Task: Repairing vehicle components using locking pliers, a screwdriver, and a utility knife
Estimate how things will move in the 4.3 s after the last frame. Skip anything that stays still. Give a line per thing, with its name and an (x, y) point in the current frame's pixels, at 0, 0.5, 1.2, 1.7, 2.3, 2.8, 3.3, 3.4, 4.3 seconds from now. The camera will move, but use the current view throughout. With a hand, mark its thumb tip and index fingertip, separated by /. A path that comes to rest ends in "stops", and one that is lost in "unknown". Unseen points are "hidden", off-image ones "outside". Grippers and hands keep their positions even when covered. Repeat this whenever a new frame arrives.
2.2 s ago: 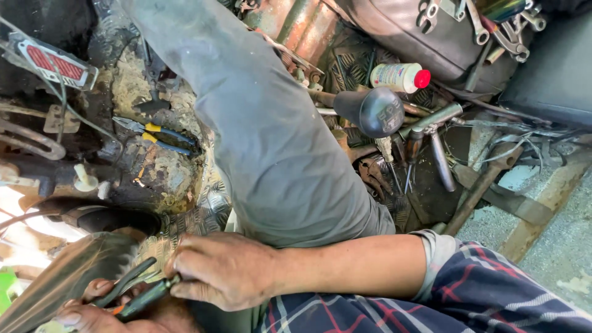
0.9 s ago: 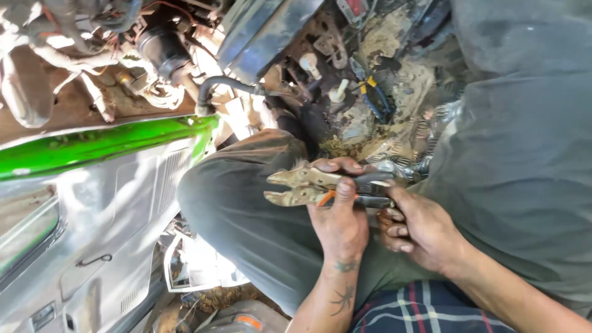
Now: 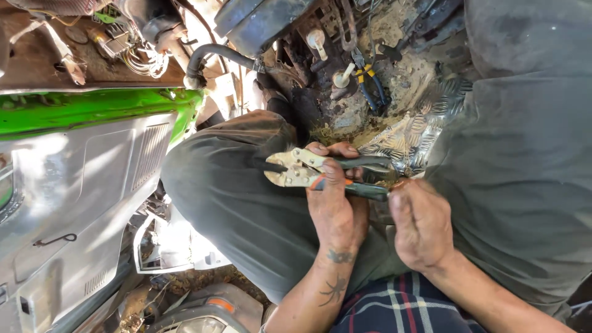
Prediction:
locking pliers with black and orange grips: (322, 173) (327, 170) (339, 167) (330, 168) (321, 170) (319, 171) (316, 176) (322, 174) (331, 169)
left hand: (325, 160)/(324, 154) (348, 167)/(333, 152) (358, 162)/(348, 144) (322, 167)/(330, 137) (279, 172)/(317, 144) (276, 173)/(313, 139) (333, 161)/(330, 150) (339, 163)/(340, 149) (326, 155)/(336, 138)
right hand: (396, 195)/(386, 207) (399, 198)/(401, 183) (414, 175)/(402, 194) (406, 195)/(405, 215) (383, 217)/(388, 227) (386, 210)/(385, 219) (369, 221)/(390, 141) (367, 228)/(375, 134) (370, 205)/(366, 153)

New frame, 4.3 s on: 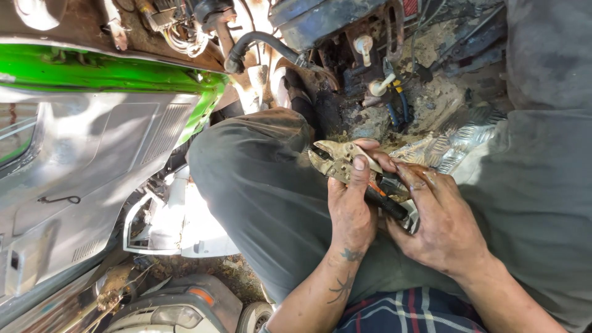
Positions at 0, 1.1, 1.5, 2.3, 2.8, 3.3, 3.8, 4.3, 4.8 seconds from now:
locking pliers with black and orange grips: (359, 174) (414, 163) (412, 164) (417, 172) (410, 171) (394, 178) (409, 193) outside hidden
left hand: (361, 159)/(373, 144) (404, 173)/(399, 163) (400, 171)/(396, 161) (398, 178)/(398, 173) (390, 177)/(391, 172) (385, 171)/(394, 154) (399, 184)/(398, 164) (338, 167)/(330, 150) (336, 162)/(348, 170)
right hand: (387, 217)/(398, 166) (444, 168)/(400, 202) (431, 171)/(397, 201) (400, 186)/(397, 217) (388, 192)/(391, 215) (385, 202)/(396, 187) (395, 219)/(408, 206) outside (518, 312)/(540, 298)

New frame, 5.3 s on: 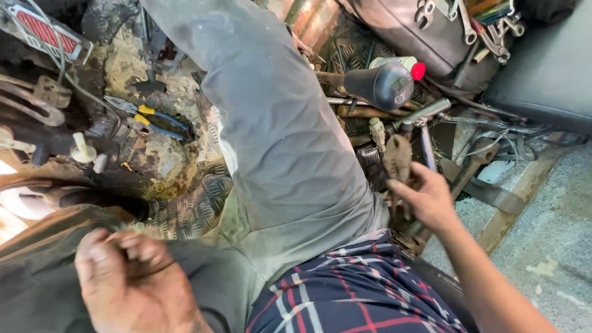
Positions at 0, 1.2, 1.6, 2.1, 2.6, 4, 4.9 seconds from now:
locking pliers with black and orange grips: hidden hidden hidden hidden hidden (414, 197) (289, 218)
rusty bare-metal locking pliers: (399, 171) (263, 178) (267, 184) (270, 183) (261, 186) (196, 218) (196, 226)
left hand: (94, 247)/(96, 238) (252, 231)/(251, 208) (256, 238)/(245, 209) (248, 250)/(246, 217) (242, 245)/(240, 216) (189, 226)/(198, 215) (182, 245)/(187, 237)
right hand: (391, 187)/(392, 173) (282, 197)/(276, 185) (287, 207)/(284, 190) (300, 200)/(295, 184) (279, 213)/(273, 196) (426, 212)/(420, 190) (315, 244)/(268, 213)

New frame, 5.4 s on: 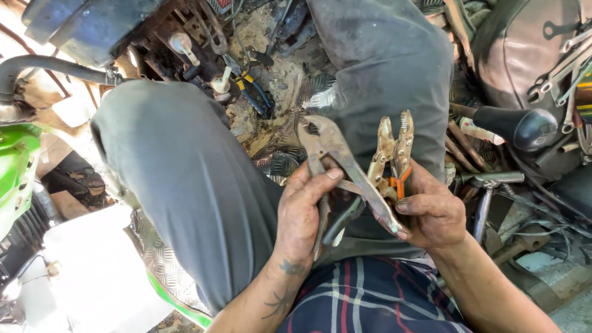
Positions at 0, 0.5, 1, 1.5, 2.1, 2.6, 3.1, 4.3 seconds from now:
locking pliers with black and orange grips: (388, 176) (401, 165) (417, 175) (400, 156) (398, 147) (394, 143) (352, 146) (312, 164)
rusty bare-metal locking pliers: (335, 162) (363, 164) (383, 173) (359, 162) (357, 155) (350, 157) (416, 188) (388, 193)
left hand: (336, 174)/(338, 174) (376, 192)/(375, 186) (388, 206)/(382, 201) (369, 189)/(363, 184) (363, 187)/(362, 175) (363, 188)/(353, 144) (343, 169)/(338, 143) (326, 176)/(323, 142)
right hand: (405, 210)/(379, 169) (416, 204)/(387, 147) (424, 202)/(401, 153) (408, 193)/(417, 132) (413, 189)/(422, 130) (377, 219)/(392, 164) (449, 219)/(451, 189) (459, 170)/(476, 158)

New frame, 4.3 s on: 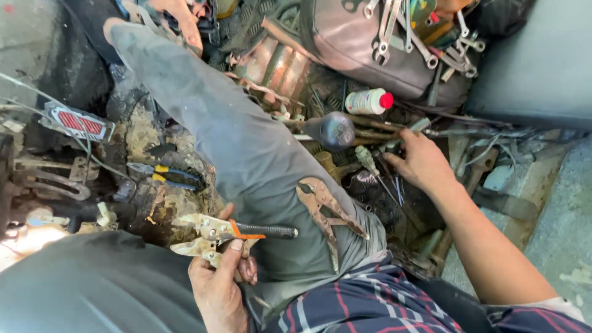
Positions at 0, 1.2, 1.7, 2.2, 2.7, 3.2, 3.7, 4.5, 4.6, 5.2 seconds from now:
mirrored sunglasses: (427, 20) (427, 20) (427, 20) (427, 20) (427, 20) (427, 20) (434, 25) outside stops
left hand: (238, 245)/(229, 211) (234, 246)/(229, 216) (228, 243)/(225, 216) (232, 243)/(230, 215) (227, 248)/(227, 217) (225, 246)/(226, 219) (232, 248)/(234, 222) (231, 250)/(232, 224) (232, 249)/(236, 224) (236, 247)/(235, 218)
right hand: (391, 158)/(401, 140) (477, 159)/(479, 155) (459, 98)/(463, 77) (422, 173)/(420, 168) (383, 185)/(395, 169) (444, 70)/(460, 40) (420, 77)/(429, 49) (518, 37)/(522, 24) (469, 62)/(474, 54) (453, 62)/(455, 61)

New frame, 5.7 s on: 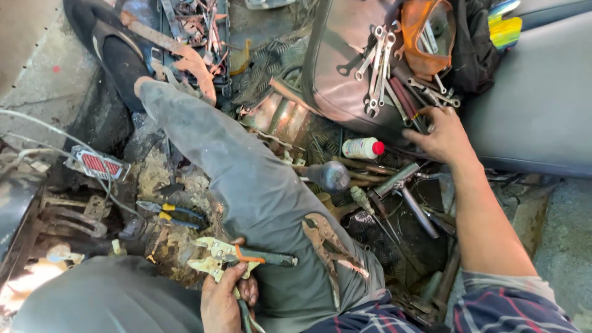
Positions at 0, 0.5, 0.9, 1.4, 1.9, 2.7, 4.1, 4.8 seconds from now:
locking pliers with black and orange grips: (233, 259) (238, 246) (238, 242) (254, 245) (255, 251) (265, 267) (277, 249) (274, 248)
pincers with dark red handles: (410, 105) (402, 198) (393, 290) (430, 287) (341, 276) (367, 261) (350, 246) (358, 180)
left hand: (239, 267)/(240, 242) (253, 256)/(250, 230) (253, 256)/(250, 226) (259, 267)/(266, 232) (258, 283)/(260, 238) (266, 294)/(268, 251) (283, 271)/(281, 280) (282, 264)/(289, 267)
right hand: (409, 136)/(421, 114) (525, 153)/(522, 144) (398, 320)/(388, 295) (428, 305)/(430, 304) (364, 303)/(344, 302) (372, 278)/(359, 258) (348, 263)/(352, 264) (346, 196)/(358, 199)

